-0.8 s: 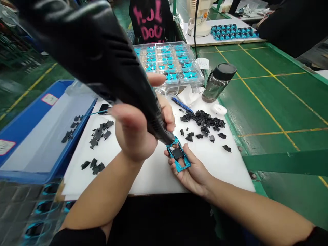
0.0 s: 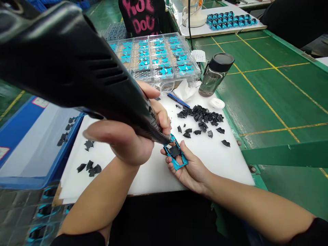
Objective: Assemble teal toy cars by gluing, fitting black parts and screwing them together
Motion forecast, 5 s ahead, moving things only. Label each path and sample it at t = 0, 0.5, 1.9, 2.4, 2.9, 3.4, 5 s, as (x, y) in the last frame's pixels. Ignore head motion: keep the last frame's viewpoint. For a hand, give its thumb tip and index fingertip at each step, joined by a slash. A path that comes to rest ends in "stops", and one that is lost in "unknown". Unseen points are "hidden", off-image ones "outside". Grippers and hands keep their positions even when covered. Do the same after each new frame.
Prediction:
teal toy car body: (175, 152) (175, 152) (175, 152) (174, 152) (175, 152) (163, 159) (165, 159)
black electric screwdriver: (85, 72) (86, 92) (87, 100) (86, 98) (81, 102) (120, 94) hidden
right hand: (179, 139)/(168, 145) (179, 140)/(168, 144) (179, 139)/(167, 144) (179, 140)/(167, 144) (178, 140)/(167, 144) (161, 170)/(158, 158) (171, 151)/(171, 152)

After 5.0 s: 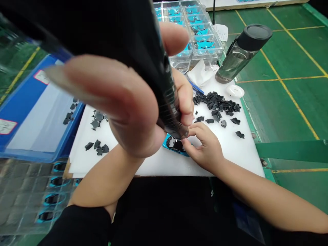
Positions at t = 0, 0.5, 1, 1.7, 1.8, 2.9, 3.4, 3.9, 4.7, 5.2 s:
teal toy car body: (176, 145) (178, 145) (177, 146) (175, 144) (175, 145) (169, 164) (171, 165) (174, 154) (173, 149) (173, 151)
black electric screwdriver: hidden (133, 43) (118, 42) (175, 1) outside (175, 40) stops
right hand: (184, 137)/(184, 138) (184, 138)/(184, 139) (183, 139)/(183, 141) (172, 152)/(176, 136) (172, 152)/(174, 137) (172, 176)/(162, 153) (171, 182)/(164, 153) (171, 172)/(169, 142) (169, 164)/(171, 136) (169, 166)/(171, 138)

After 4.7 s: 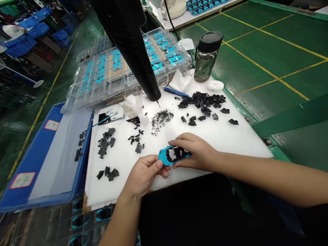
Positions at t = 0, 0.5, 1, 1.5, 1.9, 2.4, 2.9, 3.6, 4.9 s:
teal toy car body: (174, 154) (173, 156) (174, 157) (172, 161) (172, 162) (171, 163) (171, 164) (171, 163) (171, 161)
left hand: (163, 161)/(167, 165) (160, 161)/(164, 167) (160, 165)/(167, 159) (171, 175)/(166, 149) (170, 175)/(166, 151) (173, 176)/(168, 152) (171, 176)/(167, 153) (172, 175)/(168, 152) (168, 176)/(164, 150)
right hand: (173, 169)/(169, 143) (174, 171)/(168, 144) (174, 173)/(167, 145) (174, 176)/(168, 149) (173, 174)/(167, 150) (174, 176)/(168, 152) (173, 176)/(167, 152) (173, 176)/(168, 152) (173, 173)/(169, 149)

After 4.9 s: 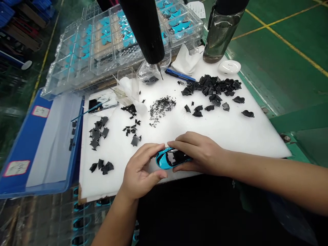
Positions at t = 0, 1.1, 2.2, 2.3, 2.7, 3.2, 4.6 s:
teal toy car body: (172, 158) (173, 159) (179, 159) (178, 159) (177, 157) (177, 157) (191, 126)
left hand: (167, 175)/(164, 145) (160, 163)/(163, 152) (169, 175)/(165, 165) (170, 175)/(164, 166) (171, 174)/(166, 166) (172, 175)/(165, 166) (183, 145)/(180, 137)
right hand: (174, 172)/(169, 144) (175, 172)/(166, 147) (188, 171)/(168, 149) (187, 168)/(167, 147) (187, 173)/(164, 142) (188, 174)/(164, 143) (200, 113)/(182, 106)

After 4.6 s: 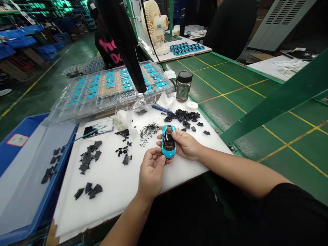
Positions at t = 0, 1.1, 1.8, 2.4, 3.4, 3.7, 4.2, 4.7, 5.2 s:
teal toy car body: (169, 141) (166, 145) (166, 145) stops
left hand: (164, 154)/(162, 150) (161, 153)/(160, 155) (158, 153)/(161, 154) (158, 153)/(161, 155) (159, 154)/(161, 156) (158, 154)/(161, 157) stops
right hand: (172, 132)/(162, 128) (167, 136)/(161, 136) (166, 135)/(160, 136) (165, 135)/(162, 137) (165, 134)/(160, 137) (166, 135)/(159, 135) (167, 136)/(159, 136) (168, 140)/(158, 136) (168, 140)/(158, 136)

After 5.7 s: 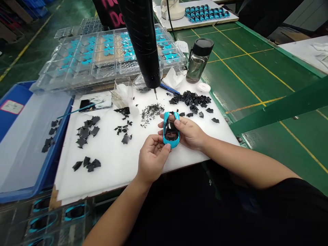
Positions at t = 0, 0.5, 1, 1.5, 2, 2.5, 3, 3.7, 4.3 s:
teal toy car body: (171, 129) (170, 129) (170, 130) (170, 129) (171, 128) (171, 128) (171, 129) (171, 129) (177, 136)
left hand: (169, 143)/(165, 141) (173, 144)/(164, 142) (163, 140)/(164, 141) (160, 139)/(164, 140) (161, 140)/(165, 137) (163, 142)/(165, 135) (164, 142)/(165, 133) (161, 139)/(164, 137) (163, 143)/(166, 139)
right hand: (174, 119)/(162, 116) (173, 123)/(162, 116) (174, 120)/(163, 118) (172, 117)/(163, 118) (171, 116)/(163, 120) (171, 115)/(164, 123) (171, 115)/(165, 124) (175, 121)/(166, 120) (173, 152)/(168, 119)

